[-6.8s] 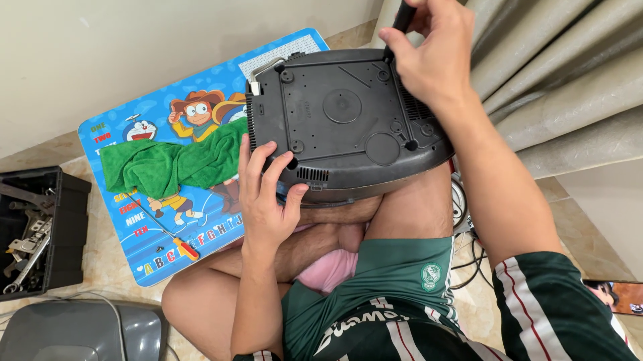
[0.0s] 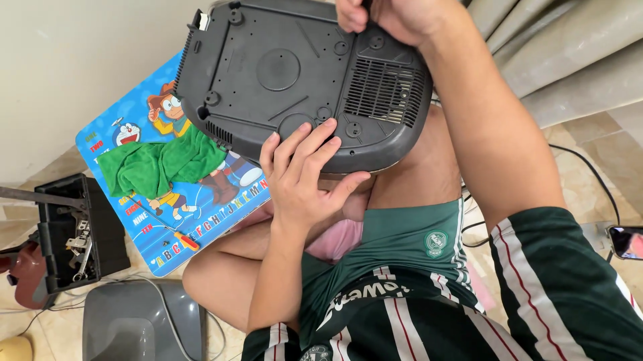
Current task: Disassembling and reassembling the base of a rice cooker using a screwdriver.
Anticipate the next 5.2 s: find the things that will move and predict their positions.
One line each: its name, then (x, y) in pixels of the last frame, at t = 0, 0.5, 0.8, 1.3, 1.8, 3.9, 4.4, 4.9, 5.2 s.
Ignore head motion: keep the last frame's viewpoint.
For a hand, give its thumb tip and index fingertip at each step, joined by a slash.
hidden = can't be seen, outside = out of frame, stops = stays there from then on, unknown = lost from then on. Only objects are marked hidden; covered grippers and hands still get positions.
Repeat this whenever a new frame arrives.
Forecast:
black rice cooker: (304, 85) (305, 92) (298, 88) (295, 87) (299, 92) (296, 98) stops
black-handled screwdriver: hidden hidden hidden outside outside hidden (421, 91) (463, 182) (423, 186)
small screw: (166, 244) (166, 244) (166, 244) (166, 244) (166, 244) hidden hidden hidden (319, 211)
left hand: (368, 168)/(338, 138) (370, 177)/(331, 149) (368, 177)/(325, 148) (367, 177)/(325, 147) (369, 179)/(327, 149) (166, 241)/(164, 234) (165, 244)/(165, 236) (242, 228)/(241, 222) (327, 209)/(318, 206)

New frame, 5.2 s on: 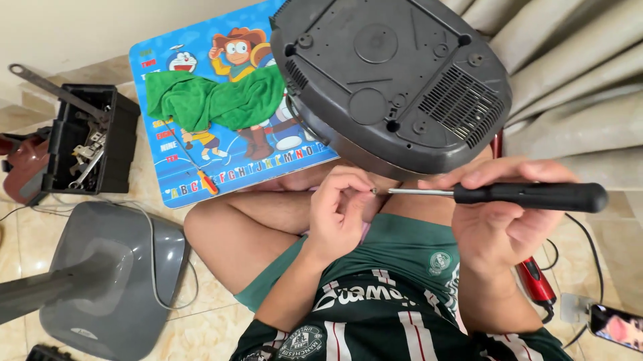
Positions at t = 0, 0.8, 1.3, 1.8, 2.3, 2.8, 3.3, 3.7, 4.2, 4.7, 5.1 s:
black-handled screwdriver: (502, 195) (497, 187) (495, 102) (460, 82) (460, 80) (459, 76) (449, 85) (426, 99) (415, 107) (419, 103) (435, 106)
small screw: (374, 191) (385, 187) (405, 127) hidden hidden hidden hidden hidden hidden hidden hidden
left hand: (373, 193)/(368, 187) (381, 189)/(373, 181) (388, 133)/(394, 120) (394, 129)/(399, 109) (384, 135)/(393, 113) (381, 142)/(386, 119) (383, 145)/(381, 128) (388, 144)/(383, 136) (384, 143)/(383, 134) (370, 166)/(357, 156) (356, 186)/(354, 175)
right hand: (509, 212)/(527, 169) (487, 196)/(541, 154) (459, 112)/(561, 52) (446, 98)/(524, 29) (443, 98)/(517, 27) (435, 91)/(519, 25) (422, 103)/(491, 49) (408, 115)/(448, 72) (399, 125)/(431, 89) (399, 120)/(437, 95) (410, 117)/(464, 95)

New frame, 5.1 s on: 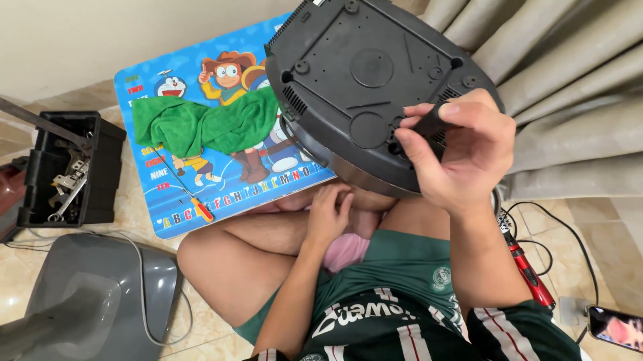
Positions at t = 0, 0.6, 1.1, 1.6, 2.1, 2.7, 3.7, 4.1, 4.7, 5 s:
black-handled screwdriver: (429, 123) (422, 124) (431, 124) (418, 122) (417, 120) (416, 116) (419, 119) (419, 117) (423, 118) (417, 118)
right hand: (405, 133)/(457, 114) (415, 135)/(460, 114) (409, 134)/(457, 111) (410, 140)/(439, 110) (395, 134)/(443, 103) (397, 131)/(439, 105) (404, 134)/(440, 109) (405, 131)/(441, 108) (403, 129)/(443, 109) (400, 131)/(433, 111)

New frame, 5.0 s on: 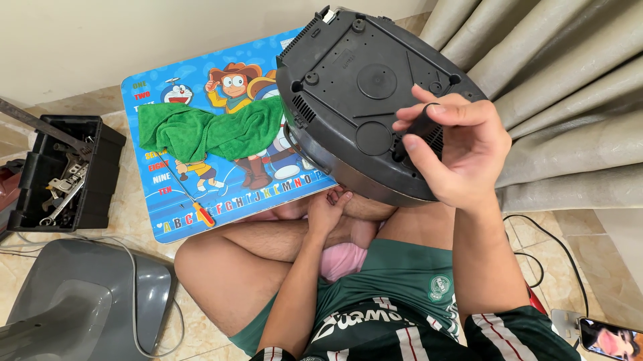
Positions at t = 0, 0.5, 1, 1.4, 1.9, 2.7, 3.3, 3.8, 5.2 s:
black-handled screwdriver: (421, 125) (421, 127) (415, 127) (416, 138) (412, 135) (417, 130) (414, 134) (411, 134) (417, 130)
right hand: (404, 138)/(437, 119) (402, 140)/(435, 117) (400, 143)/(430, 117) (397, 149)/(426, 123) (406, 153)/(423, 115) (399, 149)/(429, 113) (399, 149)/(430, 115) (391, 153)/(424, 123) (400, 149)/(437, 124)

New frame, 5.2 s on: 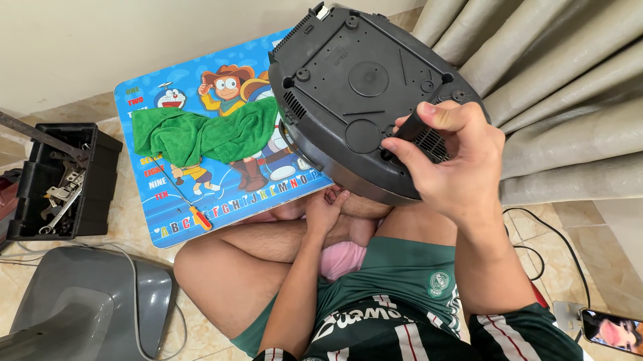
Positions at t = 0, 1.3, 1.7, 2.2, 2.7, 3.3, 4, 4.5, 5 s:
black-handled screwdriver: (410, 128) (405, 132) (403, 128) (403, 131) (404, 131) (401, 131) (395, 129) (400, 133) (394, 133)
left hand: (346, 195)/(340, 193) (346, 195)/(340, 193) (346, 195)/(340, 192) (346, 195)/(340, 193) (347, 195)/(340, 192) (364, 209)/(358, 200) (378, 201)/(380, 195) (376, 206)/(372, 205) (371, 209)/(366, 206)
right hand: (394, 147)/(429, 121) (387, 147)/(423, 126) (397, 153)/(422, 124) (391, 146)/(420, 125) (392, 144)/(417, 122) (392, 148)/(419, 112) (384, 144)/(398, 115) (395, 149)/(406, 118) (384, 149)/(392, 106)

